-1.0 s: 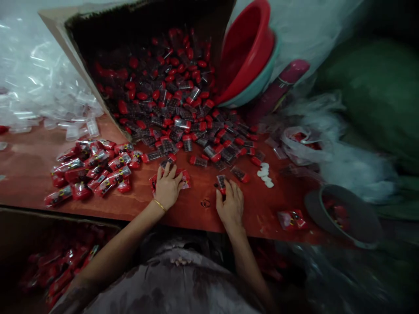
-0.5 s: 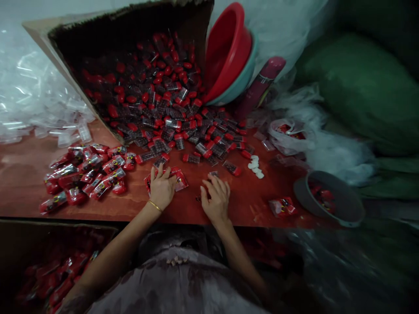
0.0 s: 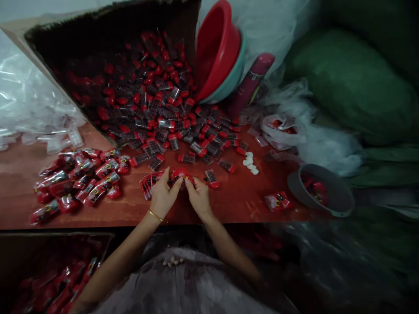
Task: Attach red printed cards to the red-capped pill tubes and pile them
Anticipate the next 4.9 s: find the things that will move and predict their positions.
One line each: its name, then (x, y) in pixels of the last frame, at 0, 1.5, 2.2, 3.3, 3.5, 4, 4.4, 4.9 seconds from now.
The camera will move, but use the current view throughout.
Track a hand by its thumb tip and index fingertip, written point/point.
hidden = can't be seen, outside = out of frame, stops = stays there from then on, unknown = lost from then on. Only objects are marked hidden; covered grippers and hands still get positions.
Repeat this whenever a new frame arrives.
red-capped clear pill tube: (212, 179) (202, 202) (198, 204) (198, 201) (199, 203) (199, 209) (196, 214) (190, 210)
red printed card sleeve: (179, 175) (192, 183) (189, 185) (189, 186) (183, 185) (186, 193) (184, 199) (179, 199)
left hand: (182, 179)/(180, 172) (192, 183)/(187, 187) (192, 187)/(188, 188) (192, 188)/(188, 186) (187, 185)/(184, 187) (192, 196)/(189, 195) (182, 193)/(181, 197) (179, 192)/(180, 200)
right hand: (186, 179)/(182, 184) (207, 205)/(204, 207) (203, 206)/(200, 209) (203, 205)/(199, 207) (205, 205)/(200, 206) (205, 212)/(201, 215) (202, 216)/(198, 218) (199, 212)/(196, 215)

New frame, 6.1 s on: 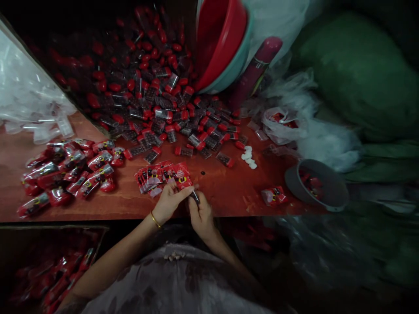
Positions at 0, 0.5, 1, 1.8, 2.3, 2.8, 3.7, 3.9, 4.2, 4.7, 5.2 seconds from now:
red-capped clear pill tube: (190, 188) (187, 183) (178, 179) (118, 156) stops
red printed card sleeve: (184, 180) (182, 176) (174, 171) (118, 156) stops
red-capped clear pill tube: (225, 160) (225, 160) (225, 160) (210, 171) (210, 170) (215, 167) (215, 167) (215, 167) (215, 167) (217, 169) (215, 175)
red printed card sleeve: hidden hidden hidden (169, 174) (172, 175) (175, 167) (189, 161) (188, 166) (183, 167) (183, 170) (183, 175)
left hand: (194, 187)/(194, 188) (191, 182)/(196, 182) (182, 176)/(183, 184) (138, 163)/(144, 158) (173, 176)/(175, 170) (173, 170)/(167, 156) (173, 169)/(171, 166) (173, 167)/(166, 153) (185, 169)/(185, 170) (181, 163)/(181, 168) (182, 166)/(182, 174)
right hand: (190, 198)/(187, 197) (190, 191)/(185, 195) (185, 188)/(183, 186) (212, 175)/(208, 167) (205, 176)/(204, 172) (181, 166)/(180, 177) (194, 163)/(192, 174) (194, 164)/(193, 177) (190, 168)/(187, 177) (210, 167)/(215, 163) (215, 179)/(216, 176)

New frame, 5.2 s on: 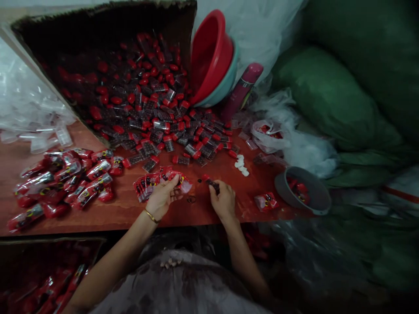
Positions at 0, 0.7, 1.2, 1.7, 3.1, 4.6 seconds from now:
red-capped clear pill tube: (211, 183) (195, 197) (187, 186) (179, 187) (130, 177) (119, 164)
red printed card sleeve: (181, 183) (179, 185) (177, 177) (169, 180) (128, 175) (119, 164)
left hand: (181, 174)/(180, 182) (186, 184)/(184, 184) (185, 184)/(185, 186) (184, 185)/(184, 187) (140, 183)/(144, 186) (170, 182)/(172, 176)
right hand: (211, 187)/(212, 184) (202, 199)/(199, 197) (191, 195)/(189, 192) (184, 193)/(181, 190) (136, 187)/(133, 182) (196, 166)/(185, 160)

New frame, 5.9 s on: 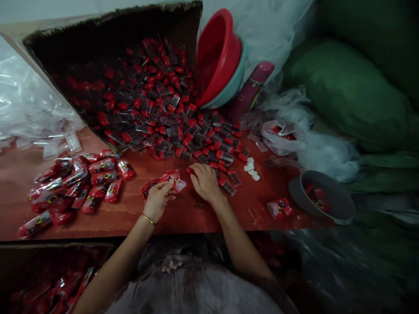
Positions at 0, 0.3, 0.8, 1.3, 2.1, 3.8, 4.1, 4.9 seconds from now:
red-capped clear pill tube: (193, 171) (193, 176) (194, 190) (200, 201) (197, 203) (189, 196) (193, 195) (210, 186)
red printed card sleeve: (175, 183) (177, 184) (175, 183) (184, 190) (184, 193) (184, 185) (185, 184) (190, 207)
left hand: (176, 181)/(173, 186) (175, 179)/(175, 183) (172, 180)/(171, 185) (181, 185)/(180, 190) (187, 192)/(184, 195) unknown
right hand: (192, 176)/(188, 171) (196, 182)/(195, 172) (193, 196)/(193, 185) (196, 208)/(197, 194) (194, 209)/(196, 196) (182, 205)/(185, 208) (187, 202)/(190, 201) (207, 189)/(210, 178)

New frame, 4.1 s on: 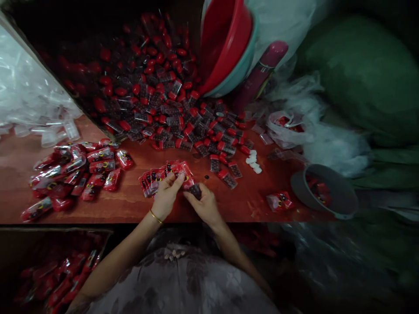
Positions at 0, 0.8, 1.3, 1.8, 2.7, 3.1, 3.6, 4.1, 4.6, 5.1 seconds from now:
red-capped clear pill tube: (192, 186) (210, 177) (214, 179) (214, 188) (208, 195) (206, 196) (207, 195) (203, 198) (200, 200) (195, 189)
red printed card sleeve: (184, 174) (189, 197) (190, 189) (184, 186) (186, 184) (186, 183) (185, 183) (186, 182) (185, 182) (189, 183)
left hand: (188, 178)/(187, 180) (190, 198)/(185, 203) (190, 188)/(188, 188) (185, 182)/(184, 188) (189, 182)/(188, 186) (189, 182)/(187, 185) (189, 181)/(187, 184) (189, 181)/(185, 185) (195, 187)/(192, 189) (197, 187)/(196, 185)
right hand: (185, 192)/(189, 191) (206, 180)/(210, 169) (203, 187)/(198, 187) (209, 196)/(213, 185) (201, 200)/(208, 187) (199, 200)/(205, 187) (200, 200)/(206, 186) (195, 203)/(201, 189) (192, 203)/(197, 190) (194, 199)/(196, 185)

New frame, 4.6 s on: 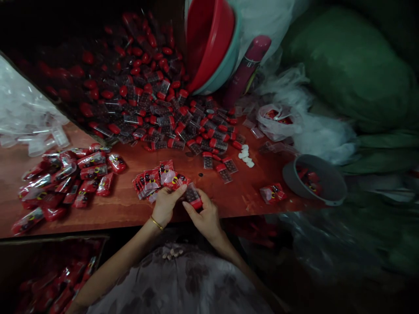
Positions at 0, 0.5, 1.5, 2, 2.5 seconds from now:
red-capped clear pill tube: (194, 198) (188, 188) (114, 186) (88, 158) hidden
red printed card sleeve: (177, 181) (182, 182) (116, 185) (90, 157) hidden
left hand: (188, 186)/(186, 188) (189, 185)/(188, 184) (127, 193)/(127, 194) (96, 162)/(85, 153) (78, 158)/(81, 155)
right hand: (187, 202)/(190, 189) (188, 198)/(189, 184) (159, 197)/(154, 193) (181, 192)/(177, 190) (93, 196)/(99, 155)

